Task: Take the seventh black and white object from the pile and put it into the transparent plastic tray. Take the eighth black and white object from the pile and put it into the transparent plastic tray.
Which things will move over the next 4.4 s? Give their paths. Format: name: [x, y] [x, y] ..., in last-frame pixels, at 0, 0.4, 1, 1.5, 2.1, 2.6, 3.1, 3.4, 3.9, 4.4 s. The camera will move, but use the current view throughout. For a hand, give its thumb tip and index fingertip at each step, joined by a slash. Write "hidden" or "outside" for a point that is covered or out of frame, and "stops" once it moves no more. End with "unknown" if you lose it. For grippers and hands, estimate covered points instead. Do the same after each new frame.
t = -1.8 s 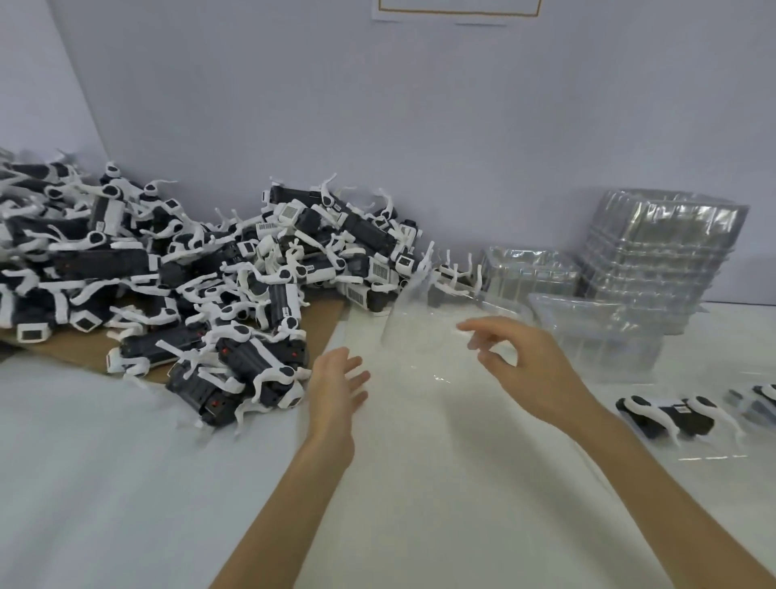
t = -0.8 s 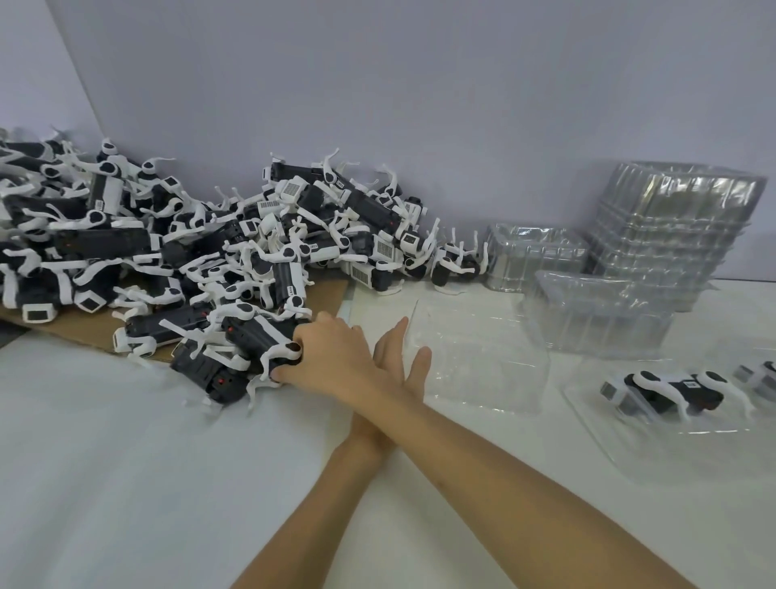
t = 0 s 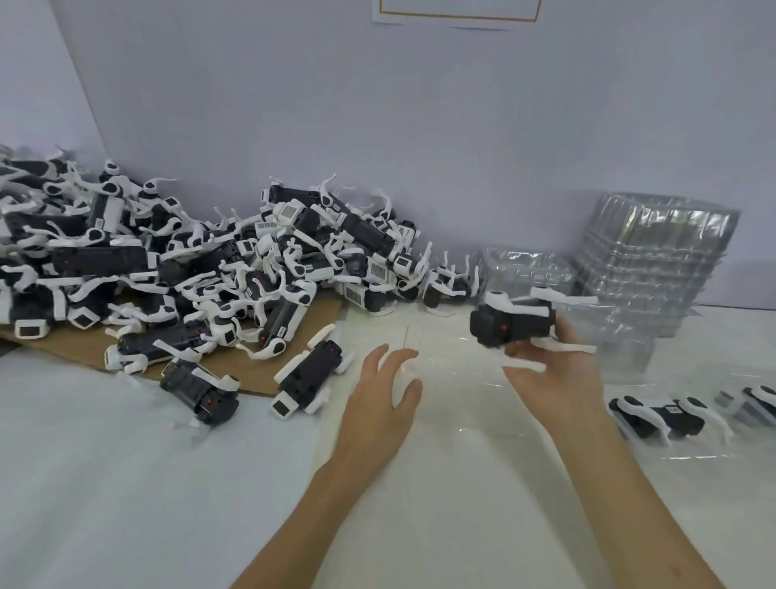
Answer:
black and white robot dog toy: [515, 322] [490, 346] [516, 346] [439, 389] [455, 397] [450, 335] [447, 328] [446, 380] [500, 401] [584, 415]
clear plastic tray: [461, 389] [466, 404] [458, 412] [462, 430] [458, 425] [451, 352] [447, 343] [443, 402] [483, 419] [548, 438]
left hand: [417, 379]/[424, 353] [432, 392]/[427, 394] [398, 387]/[410, 364] [409, 394]/[417, 363] [406, 359]/[390, 350] [422, 357]/[371, 303] [418, 354]/[357, 309] [401, 364]/[378, 347] [380, 383]/[402, 359] [418, 390]/[431, 395]
right hand: [545, 308]/[534, 303] [522, 332]/[491, 322] [570, 297]/[497, 311] [433, 360]/[424, 365] [495, 351]/[499, 377] [503, 351]/[497, 299] [486, 343]/[510, 278] [471, 362]/[485, 347] [392, 397]/[369, 367] [441, 413]/[429, 385]

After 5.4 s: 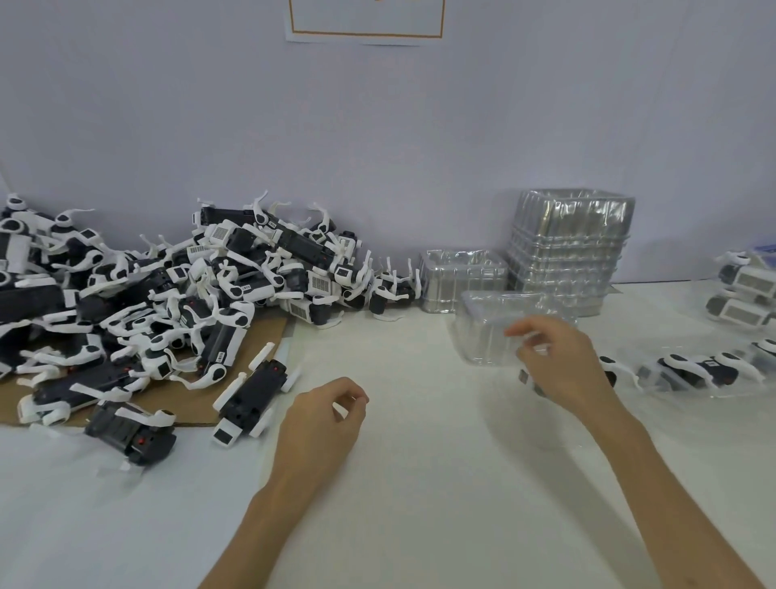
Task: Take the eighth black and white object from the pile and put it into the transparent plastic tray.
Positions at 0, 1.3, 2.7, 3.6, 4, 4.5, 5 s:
small stack of clear plastic trays: [512, 325] [373, 339] [387, 342] [357, 355] [383, 359] stops
clear plastic tray: hidden hidden hidden [425, 323] [446, 280] [383, 298] [267, 305]
left hand: [358, 400]/[366, 407] [361, 378]/[366, 376] [361, 372]/[372, 367] [326, 383]/[338, 374] [364, 378]/[375, 379] [346, 366]/[357, 370] [273, 354]/[269, 353]
right hand: [521, 348]/[505, 336] [376, 376]/[388, 331] [403, 353]/[410, 335] [448, 315]/[445, 311] [460, 311]/[459, 302] [412, 334]/[411, 323] [445, 319]/[442, 292]

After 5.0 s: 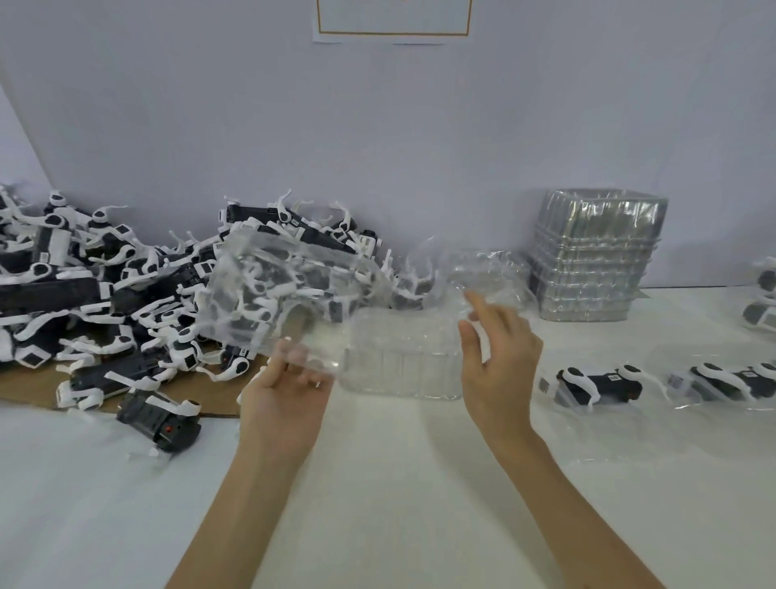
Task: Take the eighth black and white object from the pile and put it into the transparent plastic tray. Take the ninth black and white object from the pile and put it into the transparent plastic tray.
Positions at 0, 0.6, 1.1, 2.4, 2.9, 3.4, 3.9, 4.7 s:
black and white robot dog toy: [251, 391] [251, 391] [251, 391] [251, 391] [271, 393] [271, 347] [390, 344] [474, 301]
small stack of clear plastic trays: [404, 353] [404, 353] [405, 354] [503, 322] stops
clear plastic tray: [291, 301] [293, 297] [315, 304] [393, 331] [413, 368] [417, 373] stops
left hand: [295, 349]/[291, 348] [292, 342]/[289, 342] [303, 345]/[302, 350] [352, 382]/[356, 381] [273, 381]/[316, 395] [316, 364]/[324, 390] [377, 363]/[373, 421] [385, 390]/[388, 372]
right hand: [467, 320]/[464, 292] [378, 293]/[382, 280] [381, 350]/[380, 314] [436, 356]/[421, 328] [434, 367]/[422, 357] [443, 348]/[430, 335] [443, 329]/[432, 315] [502, 302]/[508, 300]

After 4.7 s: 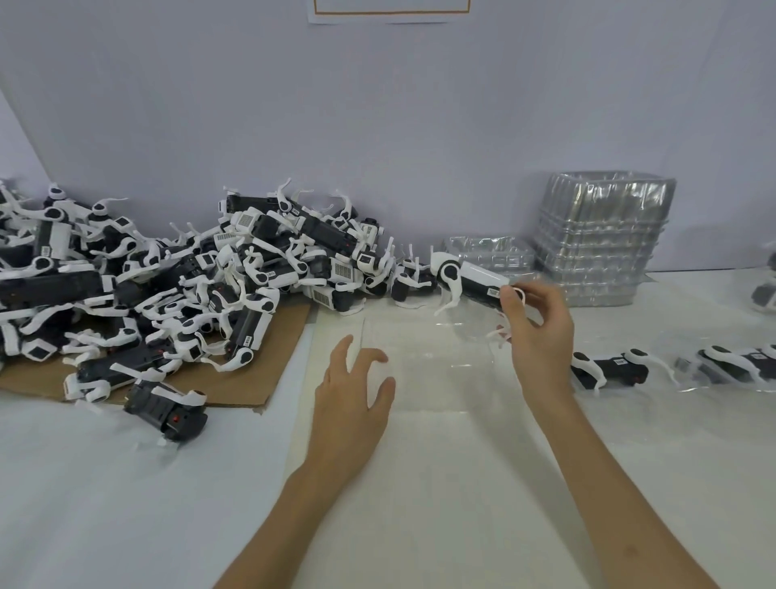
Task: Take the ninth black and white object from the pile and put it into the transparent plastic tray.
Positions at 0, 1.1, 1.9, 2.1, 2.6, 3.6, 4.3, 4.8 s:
black and white robot dog toy: [479, 284] [413, 345] [399, 342] [393, 349] [391, 337] [386, 342] [414, 379] [515, 381]
clear plastic tray: [427, 362] [420, 387] [396, 366] [392, 376] [391, 351] [386, 351] [434, 394] [499, 401]
left hand: [389, 377]/[392, 360] [361, 374]/[357, 367] [351, 339]/[327, 331] [369, 346]/[351, 338] [353, 336]/[355, 334] [374, 352]/[330, 338] [352, 355]/[370, 352] [364, 361]/[393, 374]
right hand: [506, 287]/[513, 285] [439, 324]/[442, 333] [425, 340]/[427, 333] [425, 343]/[420, 324] [439, 337]/[436, 305] [429, 341]/[451, 306] [373, 389]/[364, 355] [433, 406]/[420, 390]

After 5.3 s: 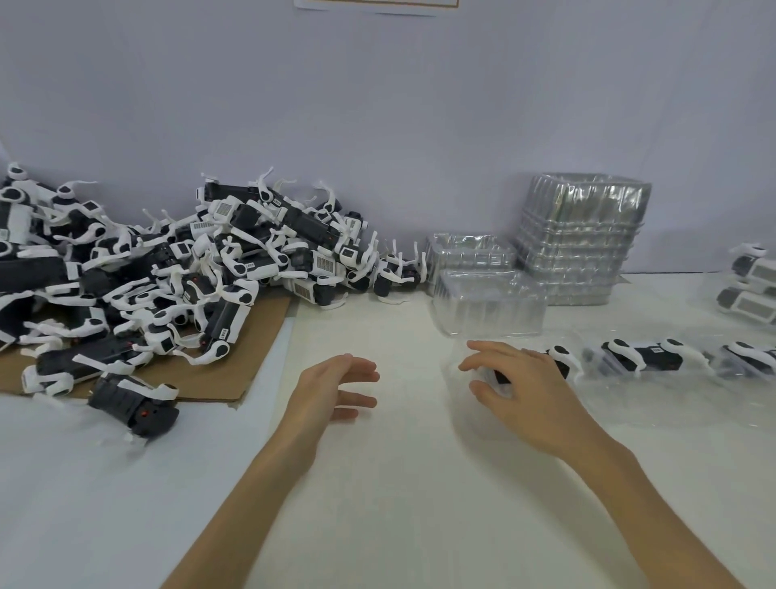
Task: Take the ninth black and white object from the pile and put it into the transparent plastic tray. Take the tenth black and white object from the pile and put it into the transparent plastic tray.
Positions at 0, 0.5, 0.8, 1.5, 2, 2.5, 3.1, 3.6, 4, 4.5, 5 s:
black and white robot dog toy: [542, 367] [524, 365] stops
small stack of clear plastic trays: [490, 302] [482, 302] [469, 301] [371, 321] [373, 326] [375, 326] [375, 327] [356, 315] [359, 311] [360, 309] [339, 323]
black and white robot dog toy: [753, 359] [730, 356] stops
clear plastic tray: [748, 380] [727, 376] stops
left hand: [346, 357]/[372, 371] [342, 362]/[370, 373] [341, 363]/[370, 371] [356, 344]/[366, 333] [353, 345]/[361, 338] [350, 344]/[370, 333] [352, 347]/[364, 337] [369, 357]/[356, 360] [361, 351]/[366, 346] [359, 346]/[364, 343] [320, 342]/[335, 331]
right hand: [468, 383]/[456, 374] [496, 312]/[491, 292] [475, 291]/[473, 296] [383, 331]/[384, 322] [379, 338]/[386, 320] [382, 334]/[387, 319] [387, 333]/[387, 320] [357, 376]/[377, 316] [358, 372]/[381, 296] [370, 367]/[392, 291] [394, 337]/[434, 276]

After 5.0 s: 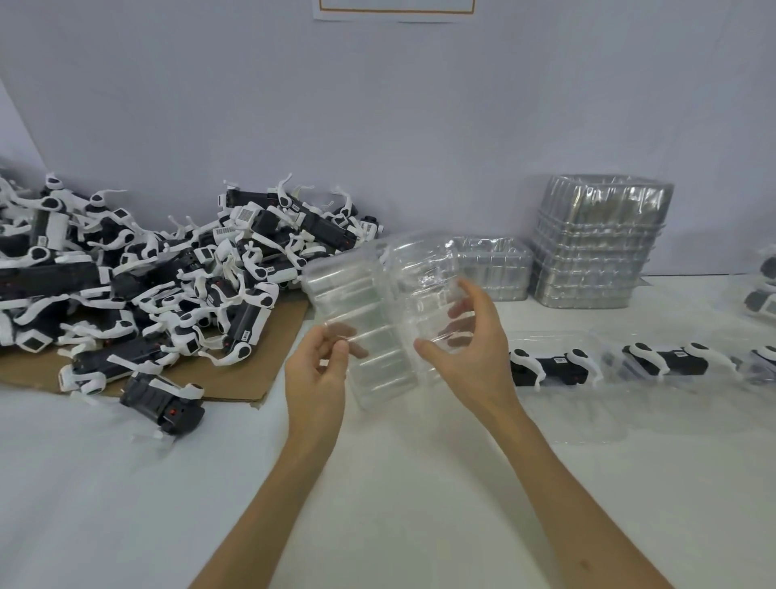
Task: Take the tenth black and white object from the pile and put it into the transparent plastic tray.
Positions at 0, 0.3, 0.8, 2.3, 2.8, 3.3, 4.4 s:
small stack of clear plastic trays: [360, 325] [337, 339] [351, 346] [375, 338] [391, 333] [380, 339] [401, 336]
clear plastic tray: [430, 298] [450, 241] [495, 317] hidden hidden hidden hidden
left hand: [340, 344]/[355, 334] [307, 351]/[315, 337] [320, 363]/[325, 362] [368, 366]/[364, 366] [377, 347]/[383, 337] [365, 355]/[369, 351] [385, 360]/[394, 346]
right hand: [413, 340]/[452, 279] [450, 302]/[483, 233] [507, 330]/[501, 311] [372, 307]/[360, 294] [395, 310]/[383, 286] [393, 318]/[378, 290] [430, 329]/[416, 299]

